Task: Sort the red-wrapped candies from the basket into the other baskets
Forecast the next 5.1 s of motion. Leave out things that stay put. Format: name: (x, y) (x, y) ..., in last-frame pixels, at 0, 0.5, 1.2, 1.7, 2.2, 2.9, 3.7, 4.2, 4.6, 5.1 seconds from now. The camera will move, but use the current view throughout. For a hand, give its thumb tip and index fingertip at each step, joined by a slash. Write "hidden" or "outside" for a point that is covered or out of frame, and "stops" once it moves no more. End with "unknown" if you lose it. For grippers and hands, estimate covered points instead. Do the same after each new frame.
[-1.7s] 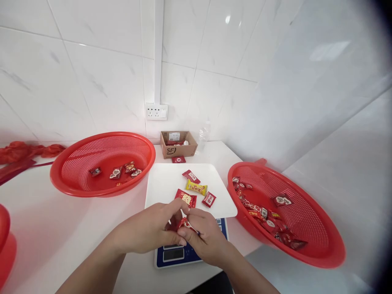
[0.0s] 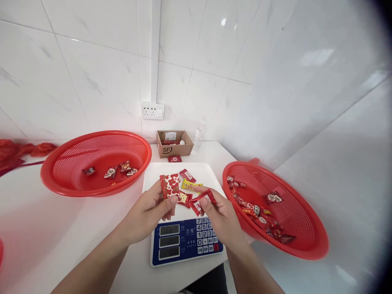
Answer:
red and white floral candy packet: (170, 186) (163, 199) (155, 214) (155, 215) (162, 221) (150, 235) (142, 264) (144, 277) (145, 217) (145, 216)
red candy with white label: (203, 203) (191, 210) (184, 229) (185, 229) (193, 235) (185, 237) (181, 248) (187, 251) (180, 229) (181, 230)
left hand: (178, 195)/(178, 194) (179, 205)/(178, 210) (179, 227)/(172, 217) (179, 234)/(175, 221) (185, 240)/(178, 235) (184, 249)/(180, 236) (183, 261)/(188, 253) (180, 257)/(193, 251) (166, 239)/(176, 214) (174, 236)/(175, 213)
right hand: (200, 196)/(193, 191) (193, 206)/(188, 203) (193, 224)/(190, 253) (199, 245)/(188, 262) (186, 233)/(201, 252) (193, 237)/(183, 228) (195, 248)/(182, 245) (193, 250)/(182, 243) (202, 237)/(186, 223) (198, 257)/(190, 221)

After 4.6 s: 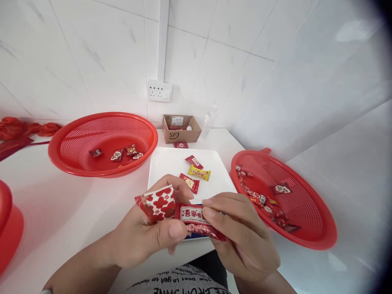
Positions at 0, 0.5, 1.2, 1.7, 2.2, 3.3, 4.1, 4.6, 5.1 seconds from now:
red and white floral candy packet: (157, 203) (156, 202) (172, 236) (172, 255) (164, 246) (183, 200) (207, 206) (211, 205) (199, 194)
red candy with white label: (199, 220) (198, 221) (202, 223) (206, 234) (205, 232) (201, 183) stops
left hand: (182, 228)/(190, 201) (188, 224)/(188, 200) (192, 231)/(195, 236) (197, 242)/(210, 239) (192, 237)/(208, 234) (201, 214)/(190, 214) (207, 215)/(185, 225) (202, 200)/(189, 220) (203, 201)/(191, 212)
right hand: (216, 226)/(203, 212) (215, 248)/(204, 209) (205, 225)/(199, 226) (212, 230)/(202, 231) (208, 231)/(202, 226) (202, 198)/(196, 186) (209, 225)/(197, 215) (204, 205)/(196, 222) (217, 191)/(203, 208)

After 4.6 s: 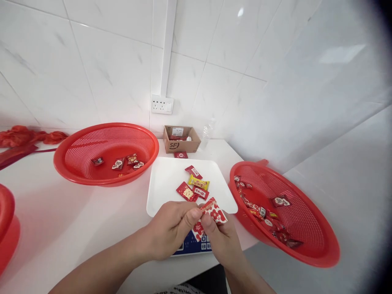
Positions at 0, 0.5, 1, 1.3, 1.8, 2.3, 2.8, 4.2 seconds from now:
red and white floral candy packet: (209, 214) (198, 203) (171, 179) (171, 172) (177, 180) (178, 182) (169, 168) (196, 211)
red candy with white label: (194, 172) (194, 172) (193, 171) (192, 170) (192, 190) (194, 194) (199, 189) (203, 177)
left hand: (201, 208)/(189, 230) (202, 210)/(190, 222) (176, 178)/(163, 179) (170, 172)/(171, 175) (183, 183)/(174, 197) (186, 191)/(181, 203) (167, 174)/(175, 173) (205, 224)/(184, 225)
right hand: (203, 214)/(195, 231) (215, 200)/(202, 218) (194, 173)/(193, 171) (195, 172)/(191, 167) (191, 193)/(192, 181) (190, 196)/(194, 203) (197, 190)/(201, 198) (200, 207)/(204, 220)

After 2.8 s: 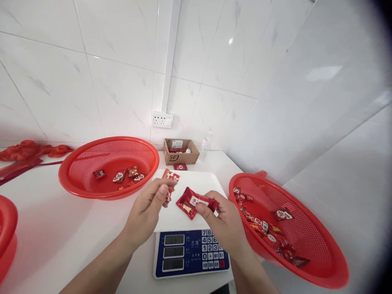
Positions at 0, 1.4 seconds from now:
red and white floral candy packet: (170, 181) (196, 224)
red candy with white label: (198, 202) (202, 190)
left hand: (168, 186)/(175, 186) (205, 238)/(184, 238)
right hand: (197, 202)/(200, 211) (200, 220)/(204, 234)

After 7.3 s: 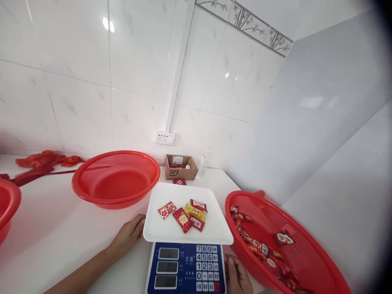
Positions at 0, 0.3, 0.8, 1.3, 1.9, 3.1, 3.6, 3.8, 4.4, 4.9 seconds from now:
red and white floral candy packet: (167, 210) (167, 210) (167, 210) (167, 210) (175, 209) hidden hidden (150, 183) stops
red candy with white label: (198, 205) (198, 205) (198, 205) (198, 205) (198, 205) (198, 205) (198, 205) (198, 205) (191, 201) (184, 198)
yellow wrapped candy: (195, 212) (195, 212) (195, 212) (195, 212) (195, 212) (195, 212) (195, 212) (195, 212) (201, 205) (192, 217)
left hand: (148, 221)/(148, 227) (145, 212)/(144, 220) (145, 213)/(145, 219) (134, 207)/(134, 214) (175, 211)/(178, 207) (169, 197)/(180, 195) (169, 184)/(168, 174) (195, 218)/(196, 197) (202, 212)/(200, 204) (190, 193)/(188, 191)
right hand: (229, 257)/(225, 259) (223, 253)/(221, 257) (230, 254)/(227, 259) (232, 256)/(224, 259) (240, 266)/(227, 266) (191, 227)/(189, 207) (195, 225)/(197, 199) (202, 217)/(209, 195) (211, 205)/(211, 195) (210, 206)/(207, 197)

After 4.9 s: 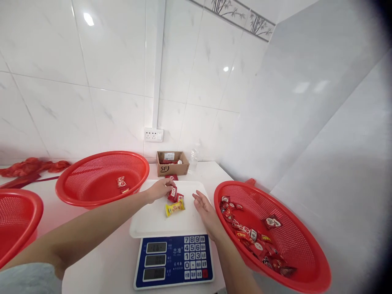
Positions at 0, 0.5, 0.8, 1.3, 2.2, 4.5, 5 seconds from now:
red candy with white label: (179, 198) (179, 198) (179, 198) (179, 198) (182, 198) (105, 182) (105, 182)
red candy with white label: (173, 193) (135, 165) (111, 194) stops
yellow wrapped candy: (175, 208) (175, 208) (175, 208) (166, 194) (109, 180) stops
left hand: (177, 187)/(176, 186) (135, 167)/(140, 165) (169, 199)/(170, 194) (164, 196)/(169, 189) (177, 205)/(182, 204) (152, 198)/(157, 193) (156, 202)/(161, 197)
right hand: (195, 199)/(195, 190) (189, 204)/(189, 195) stops

